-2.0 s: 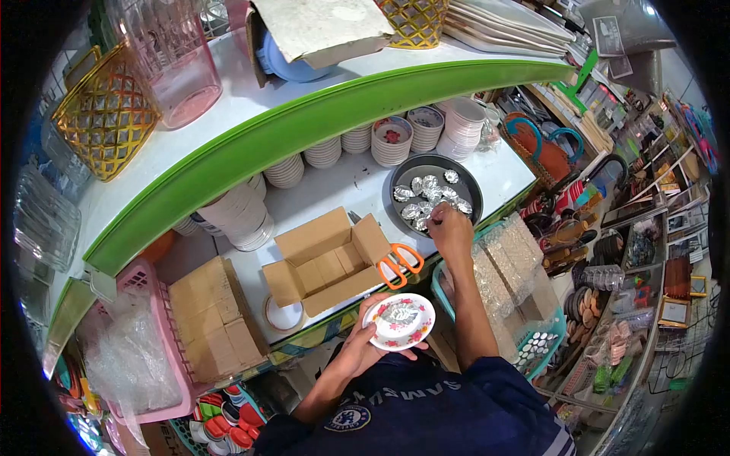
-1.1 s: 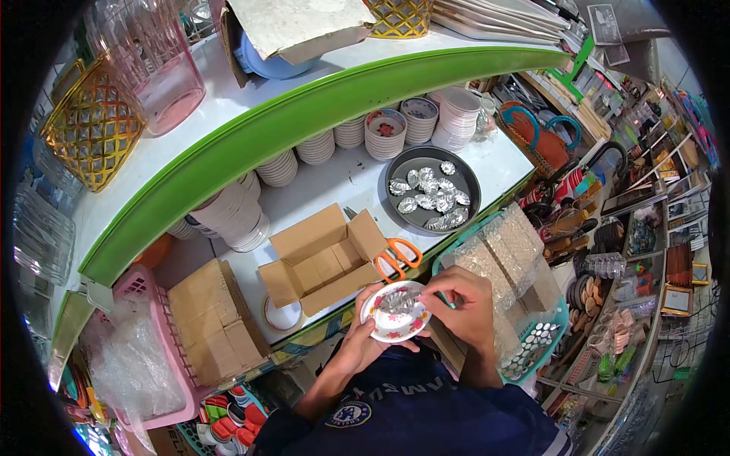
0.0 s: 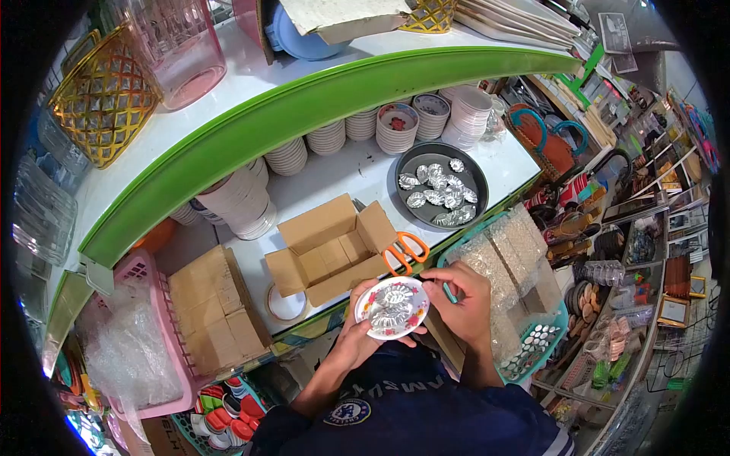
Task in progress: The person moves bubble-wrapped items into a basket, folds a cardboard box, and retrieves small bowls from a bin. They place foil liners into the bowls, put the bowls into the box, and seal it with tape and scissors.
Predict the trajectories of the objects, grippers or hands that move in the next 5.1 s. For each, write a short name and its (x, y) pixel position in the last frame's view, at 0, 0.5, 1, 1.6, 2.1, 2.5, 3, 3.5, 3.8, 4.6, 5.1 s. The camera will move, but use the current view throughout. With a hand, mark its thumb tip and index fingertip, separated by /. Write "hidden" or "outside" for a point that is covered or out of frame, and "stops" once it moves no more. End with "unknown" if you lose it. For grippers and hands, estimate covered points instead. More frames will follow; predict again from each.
white floral bowl: (391, 308) (402, 310) (402, 313) (408, 313) (410, 311) (405, 308) (405, 304) (401, 297) stops
fluted foil liner: (388, 318) (396, 321) (397, 323) (405, 323) (406, 321) (401, 318) (401, 314) (398, 307) (396, 304) hidden hidden
fluted foil liner: (395, 298) (404, 301) (404, 303) (411, 303) (412, 301) (407, 297) (409, 293) (403, 287) hidden hidden hidden
fluted foil liner: hidden hidden hidden hidden hidden hidden (457, 214) (418, 272) (409, 281) (407, 287) (410, 288)
left hand: (368, 321)/(380, 276) (382, 318)/(389, 280) (382, 320)/(391, 283) (389, 320)/(398, 284) (390, 316)/(401, 281) (384, 310)/(394, 278) (384, 305)/(395, 274) (380, 301)/(387, 266) (377, 296)/(384, 263) (379, 301)/(386, 266) (382, 302)/(392, 269)
right hand: (425, 288)/(424, 275) (450, 225)/(453, 219) (449, 209)/(454, 204) (443, 208)/(452, 209) (441, 208)/(452, 209) (453, 208)/(457, 207) (453, 211)/(460, 210) (442, 281)/(440, 273) (442, 285)/(433, 274) (444, 211)/(448, 206) (445, 205)/(448, 204)

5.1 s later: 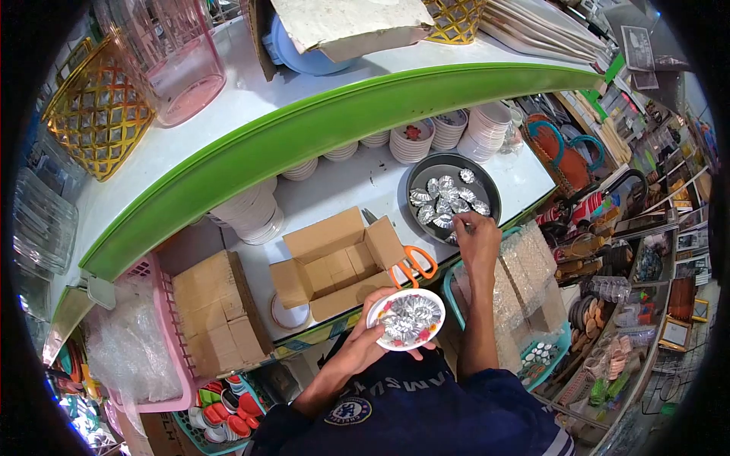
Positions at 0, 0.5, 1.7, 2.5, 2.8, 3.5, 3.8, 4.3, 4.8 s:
white floral bowl: (406, 319) (411, 324) (414, 329) (420, 326) (417, 326) (411, 324) (407, 325) (397, 329) (388, 330)
fluted foil liner: (455, 234) (425, 291) (416, 328) (423, 322) (420, 321) (413, 319) (409, 321) hidden hidden
fluted foil liner: hidden hidden hidden hidden (450, 196) (446, 174) (426, 263) (401, 329) (390, 329)
left hand: (384, 325)/(398, 289) (378, 324)/(404, 291) (394, 336)/(408, 297) (396, 328)/(413, 296) unknown
right hand: (457, 221)/(460, 220) (440, 274)/(435, 260) (443, 275)/(438, 264) (426, 210)/(426, 197) (440, 206)/(440, 193) (455, 181)/(451, 174) (446, 269)/(439, 262) (433, 337)/(424, 329) (435, 324)/(423, 314)

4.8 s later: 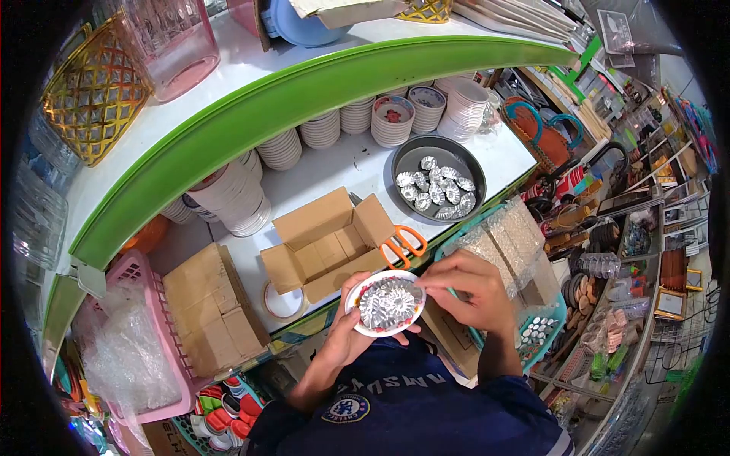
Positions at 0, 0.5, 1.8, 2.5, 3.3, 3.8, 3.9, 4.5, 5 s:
white floral bowl: (386, 303) (373, 294) (324, 237) (319, 229) (319, 232) (327, 235) (331, 238) (327, 245) (328, 244)
fluted foil liner: (388, 302) (375, 291) (332, 237) (325, 232) (325, 237) hidden hidden hidden hidden
left hand: (357, 308)/(373, 269) (343, 294)/(355, 256) (292, 245)/(293, 219) (306, 238)/(299, 219) (309, 240)/(301, 217) (318, 246)/(312, 227) (319, 250)/(316, 233) (314, 257)/(316, 239) (327, 256)/(324, 235)
right hand: (432, 292)/(419, 281) (408, 271)/(392, 256) (354, 213)/(346, 212) (336, 220)/(343, 210) (338, 233)/(345, 212) (345, 238)/(346, 221) (346, 240)/(348, 227) (353, 247)/(346, 231) (348, 248)/(342, 228)

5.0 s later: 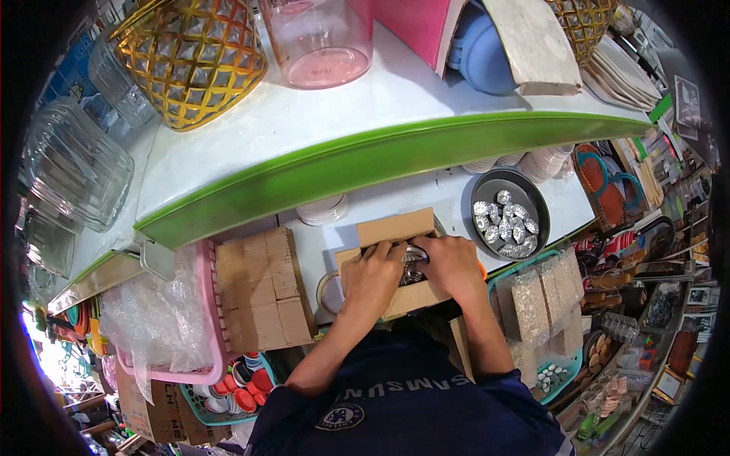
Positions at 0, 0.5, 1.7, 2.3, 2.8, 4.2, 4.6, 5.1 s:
left hand: (399, 268)/(401, 247) (378, 274)/(380, 258) (388, 292)/(376, 253) (412, 317)/(391, 259) (388, 284)/(371, 245) (377, 278)/(371, 257) (386, 279)/(378, 255) (385, 284)/(378, 261)
right hand: (419, 265)/(419, 244) (414, 256)/(416, 239) (450, 244)/(459, 208) (422, 276)/(430, 232) (437, 275)/(427, 248) (432, 267)/(436, 241) (439, 264)/(437, 240) (437, 263)/(435, 243)

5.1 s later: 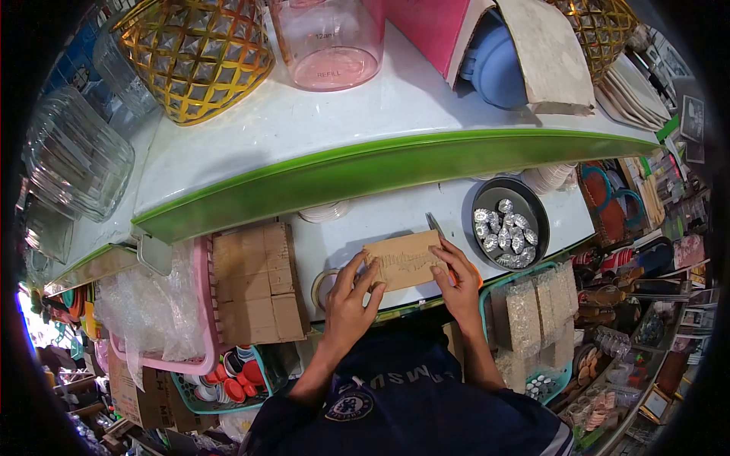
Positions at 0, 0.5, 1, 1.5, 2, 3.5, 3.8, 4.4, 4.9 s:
roll of clear tape: (332, 291) (335, 293) (346, 297) (375, 318) (373, 328) (376, 329) (367, 333) stops
left hand: (380, 286)/(375, 263) (356, 313)/(350, 297) (356, 321)/(349, 310) (389, 350)/(379, 331) (390, 351)/(385, 334) (394, 347)/(391, 331) (369, 354)/(369, 345) (378, 333)/(366, 311) (378, 333)/(367, 310)
right hand: (434, 268)/(433, 248) (436, 268)/(435, 248) (427, 278)/(442, 248) (388, 348)/(373, 322) (397, 340)/(401, 313) (404, 325)/(406, 320) (407, 315)/(407, 315) (386, 333)/(386, 328) (384, 336)/(383, 328)

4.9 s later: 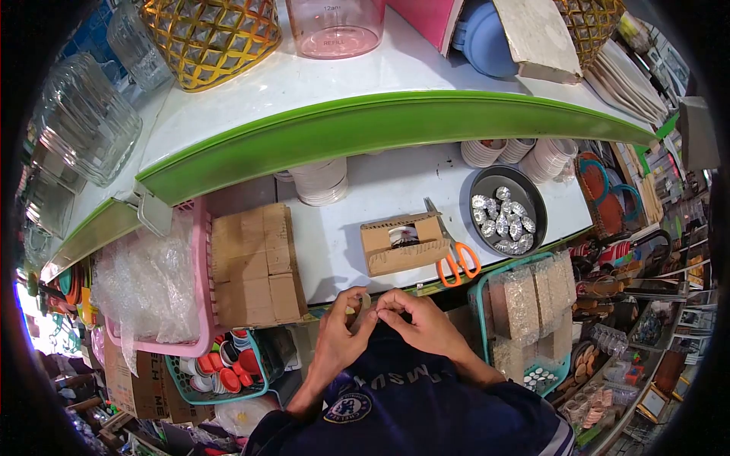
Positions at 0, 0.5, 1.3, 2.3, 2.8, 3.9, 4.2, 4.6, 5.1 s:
roll of clear tape: (359, 311) (348, 313) (339, 302) (342, 296) (338, 296) (340, 291) (324, 273) (329, 267) (329, 267)
orange-handled scissors: (451, 247) (450, 248) (452, 258) (406, 315) (404, 309) (406, 304) (468, 272) (469, 257) (453, 242)
left hand: (375, 313)/(364, 290) (355, 307)/(359, 306) (344, 299)/(348, 298) (331, 287)/(334, 287) (338, 290)/(339, 290) (343, 292)/(339, 283) (368, 298)/(336, 260) (381, 307)/(355, 259) (377, 308)/(329, 258)
right hand: (381, 315)/(381, 308) (453, 263)/(457, 254) (453, 278)/(458, 261) (413, 343)/(415, 299) (418, 327)/(407, 294) (422, 322)/(409, 291) (460, 289)/(470, 253) (474, 278)/(481, 253) (459, 261)/(465, 243)

